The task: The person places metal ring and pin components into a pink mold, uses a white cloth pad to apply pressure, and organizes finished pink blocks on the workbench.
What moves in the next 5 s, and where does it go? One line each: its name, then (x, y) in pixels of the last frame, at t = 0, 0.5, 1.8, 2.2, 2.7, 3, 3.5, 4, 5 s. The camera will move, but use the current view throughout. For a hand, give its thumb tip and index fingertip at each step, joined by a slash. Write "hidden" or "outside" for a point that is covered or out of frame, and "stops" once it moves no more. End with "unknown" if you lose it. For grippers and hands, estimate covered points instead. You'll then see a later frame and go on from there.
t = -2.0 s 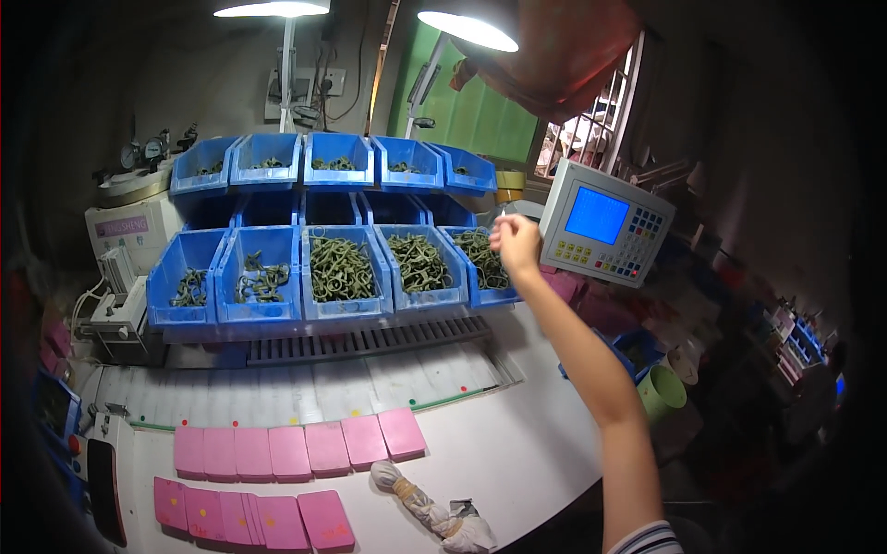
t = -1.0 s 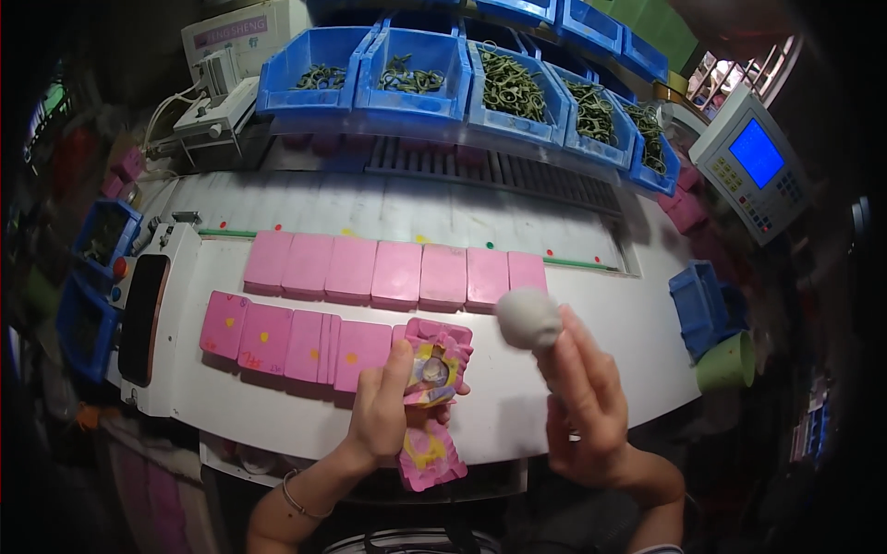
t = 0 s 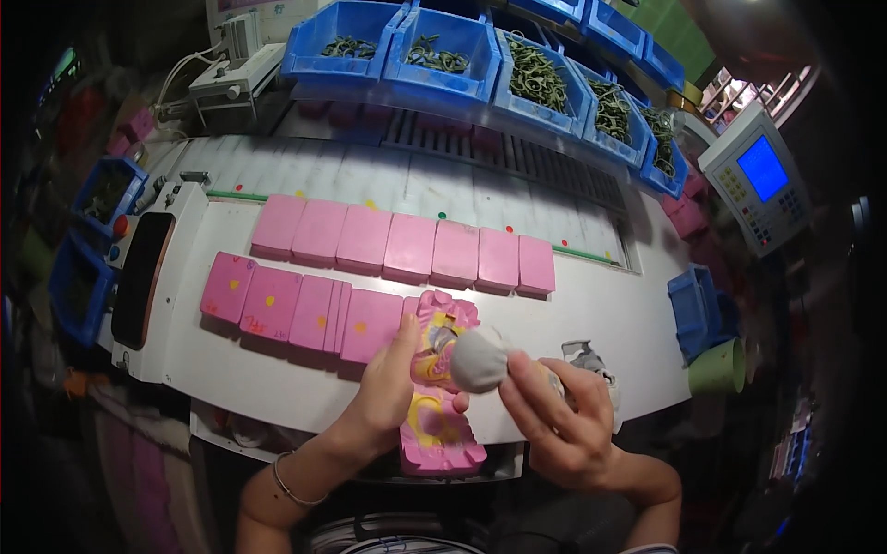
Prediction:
white cloth pad: (524, 375) (498, 388) (548, 375) stops
pink rubber mold: (441, 388) (445, 394) (474, 380) (461, 384) (256, 158) (231, 140) hidden hidden hidden
pink rubber mold: (410, 310) (410, 310) (410, 310) (410, 310) (410, 310) (410, 310) (447, 344) (470, 359) (417, 384)
green oval loop piece: hidden hidden hidden hidden hidden hidden hidden (477, 358) (408, 354)
left hand: (407, 308)/(465, 348) (397, 312)/(417, 303) (435, 360)/(457, 323) (482, 407)/(478, 335) (247, 123)/(263, 143) (239, 144)/(217, 138) (453, 359)/(418, 298) (471, 363)/(451, 333) (379, 337)/(441, 361)
right hand: (521, 411)/(494, 374) (515, 419)/(471, 389) (488, 421)/(497, 344) (468, 412)/(479, 372) (423, 396)/(438, 321) (425, 393)/(435, 319) (429, 402)/(474, 287) (428, 412)/(511, 339) (471, 455)/(441, 445)

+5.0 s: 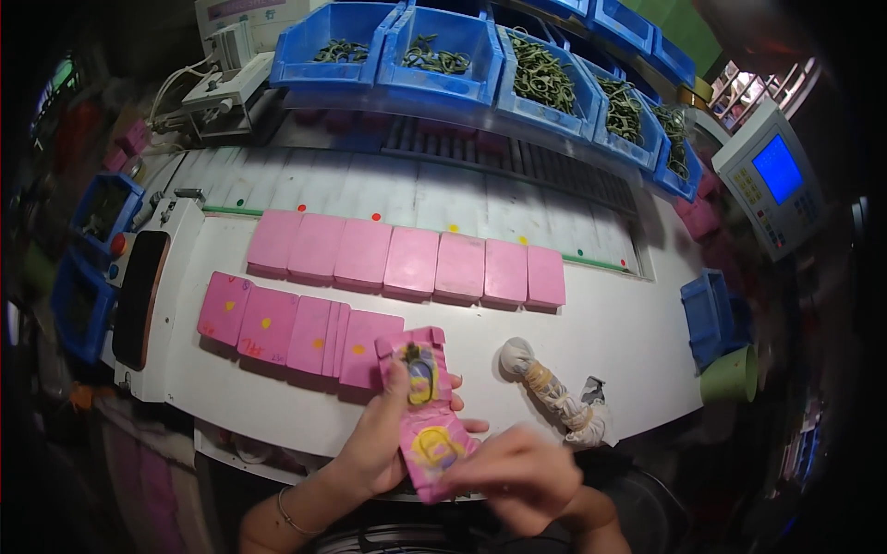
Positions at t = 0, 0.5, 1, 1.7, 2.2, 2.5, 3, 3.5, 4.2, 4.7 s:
pink rubber mold: (427, 411) (457, 432) (440, 415) (391, 423) (437, 477) (439, 482) (424, 480) (441, 463) (430, 421) (452, 427)
green oval loop piece: (420, 374) (440, 399) (465, 431) (529, 453) (459, 405) (450, 409) (456, 409) hidden hidden hidden
left hand: (389, 358)/(454, 380) (425, 508)/(432, 345) (442, 464)/(454, 381) (367, 405)/(422, 362) (455, 438)/(463, 418) (459, 437)/(463, 429) (437, 435)/(450, 434) (454, 402)/(468, 402) (389, 350)/(445, 363) (427, 360)/(479, 390)
right hand: (482, 481)/(450, 474) (500, 390)/(454, 408) (512, 427)/(497, 383) (548, 472)/(582, 446) (457, 440)/(471, 425) (468, 438)/(470, 430) (473, 470)/(470, 453) (691, 179)/(687, 184) (617, 243)/(609, 229) (548, 400)/(546, 347)

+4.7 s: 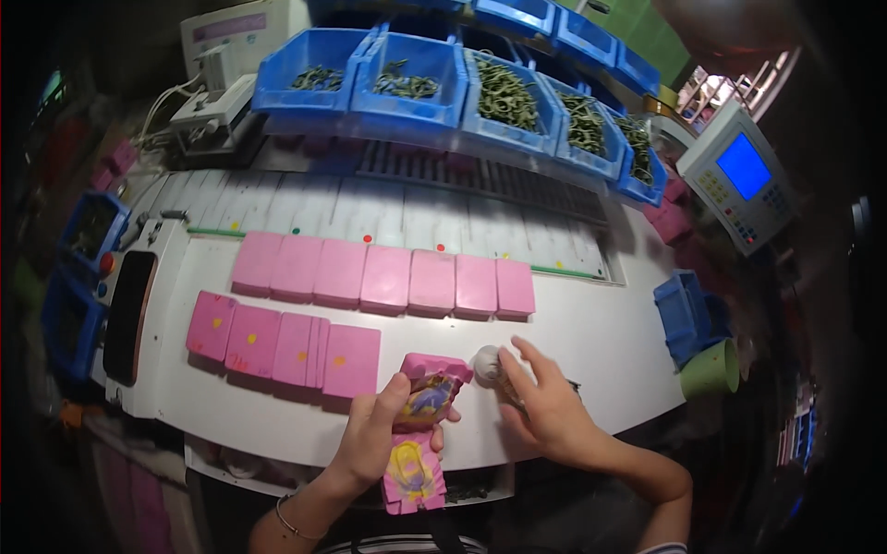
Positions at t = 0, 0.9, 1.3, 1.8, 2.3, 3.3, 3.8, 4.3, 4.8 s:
white cloth pad: (510, 385) (475, 400) (475, 400) (476, 411) (461, 432) (499, 396) stops
pink rubber mold: (421, 429) (424, 426) (425, 431) (431, 431) (412, 408) (444, 402) (437, 402) (250, 222) (206, 168)
left hand: (393, 368)/(446, 396) (396, 373)/(434, 395) (387, 364)/(445, 394) (391, 365)/(443, 394) (370, 385)/(396, 347) (398, 382)/(434, 349) (431, 417)/(418, 372) (265, 244)/(242, 208) (216, 170)/(205, 151)
right hand: (515, 403)/(507, 352) (510, 431)/(458, 382) (481, 434)/(455, 399) (481, 438)/(449, 411) (488, 473)/(443, 435) (481, 439)/(490, 367) (450, 423)/(455, 381) (369, 412)/(375, 335) (366, 403)/(377, 315)

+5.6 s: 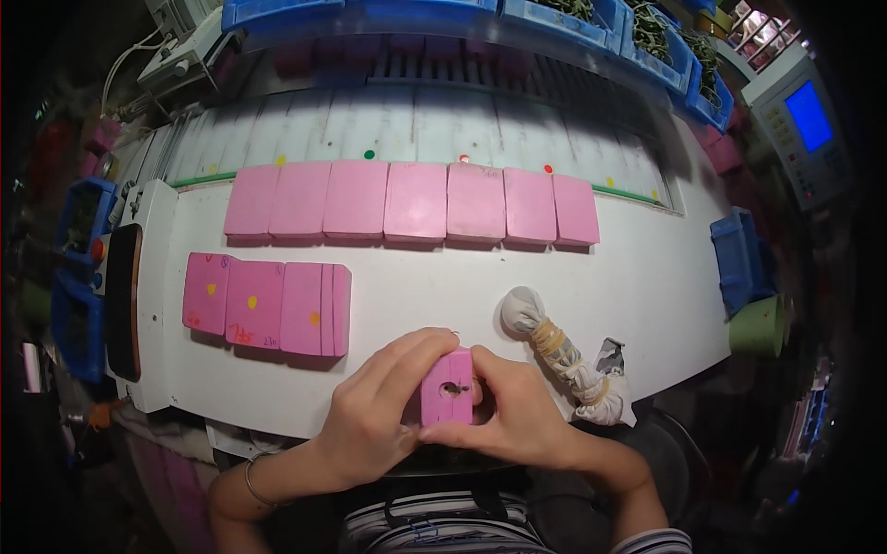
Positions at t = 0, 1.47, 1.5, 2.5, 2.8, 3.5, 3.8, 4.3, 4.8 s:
pink rubber mold with yellow dot: (448, 391) (420, 367) (428, 349) (419, 333) stops
thick green ring with stem: (452, 389) (459, 372) (467, 369) (482, 410) (494, 419) (489, 458) (497, 462) (486, 441) (454, 437)
large pink and yellow mold insert: hidden (454, 417) (456, 413) (455, 420) (461, 431) (460, 456) (474, 459) (430, 459) (422, 460)
left hand: (444, 410)/(450, 339) (432, 403)/(424, 316) (433, 394)/(430, 308) (459, 435)/(466, 385) (475, 443)/(470, 403) (473, 472)/(449, 448) (475, 473)/(455, 451) (465, 466)/(468, 405) (477, 452)/(466, 422)
right hand: (420, 434)/(475, 396) (450, 441)/(450, 339) (446, 447)/(456, 339) (503, 402)/(509, 360) (487, 430)/(488, 399) (494, 467)/(494, 435) (501, 470)/(507, 439) (506, 454)/(506, 424) (511, 439)/(497, 416)

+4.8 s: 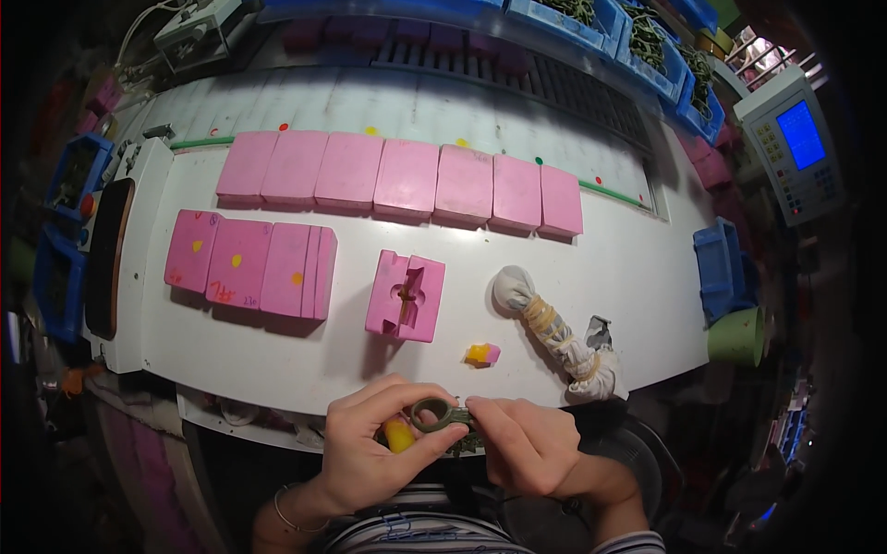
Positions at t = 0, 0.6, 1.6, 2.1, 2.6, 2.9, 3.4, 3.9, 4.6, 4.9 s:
thick green ring with stem: (432, 413) (430, 428) (414, 436) (402, 431) (401, 441) (412, 435) (403, 444) (409, 443) (630, 339) (671, 309)
large pink and yellow mold insert: (399, 435) (395, 442) (384, 445) (376, 443) (381, 445) (384, 446) (385, 452) (383, 447) (391, 421) (390, 414)
left hand: (457, 430)/(446, 397) (447, 443)/(444, 416) (431, 456)/(446, 426) (424, 452)/(438, 426) (398, 456)/(399, 438) (420, 452)/(425, 438) (419, 453)/(424, 440) (412, 454)/(417, 438) (439, 422)/(434, 370) (423, 386)/(437, 358)
right hand: (491, 420)/(478, 391) (464, 442)/(458, 430) (454, 442)/(457, 418) (445, 458)/(459, 450) (443, 452)/(457, 441) (423, 457)/(456, 453) (423, 449)/(478, 489) (424, 447)/(463, 474) (453, 420)/(450, 387) (679, 326)/(681, 309)

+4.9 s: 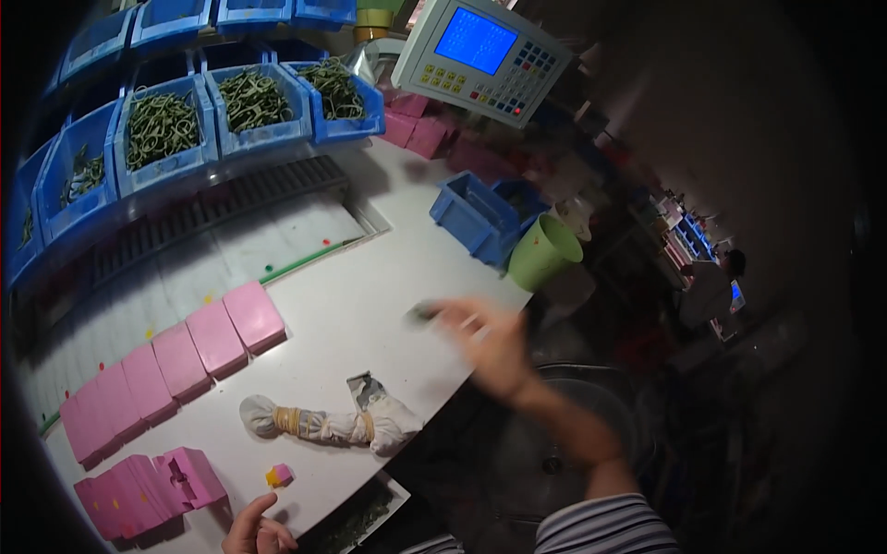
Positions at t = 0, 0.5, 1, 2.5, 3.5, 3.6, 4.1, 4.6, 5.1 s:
white cloth pad: (327, 425) (327, 425) (327, 425) (327, 425) (327, 425) (327, 425) (327, 425) (327, 425) (297, 413)
pink rubber mold with yellow dot: (188, 479) (188, 479) (188, 479) (188, 479) (193, 471) (193, 469) (231, 480) stops
small pink and yellow mold insert: (279, 475) (279, 475) (279, 475) (268, 427) (241, 401) (240, 403) hidden hidden hidden
large pink and yellow mold insert: (268, 552) (254, 545) outside (280, 454) (246, 415) (245, 416) hidden hidden hidden
left hand: (266, 521)/(266, 493) (278, 544)/(249, 504) outside/(242, 532) (265, 508)/(282, 478) (202, 471)/(162, 443) (205, 467)/(164, 439) (211, 478)/(176, 441) (243, 495)/(171, 451) (282, 513)/(188, 445)
right hand: (444, 320)/(433, 305) (495, 248)/(471, 217) (323, 538)/(291, 519) (291, 473)/(263, 419) (254, 428)/(233, 384) (254, 430)/(234, 389) (281, 495)/(248, 451) (209, 437)/(210, 429) (326, 425)/(272, 393)

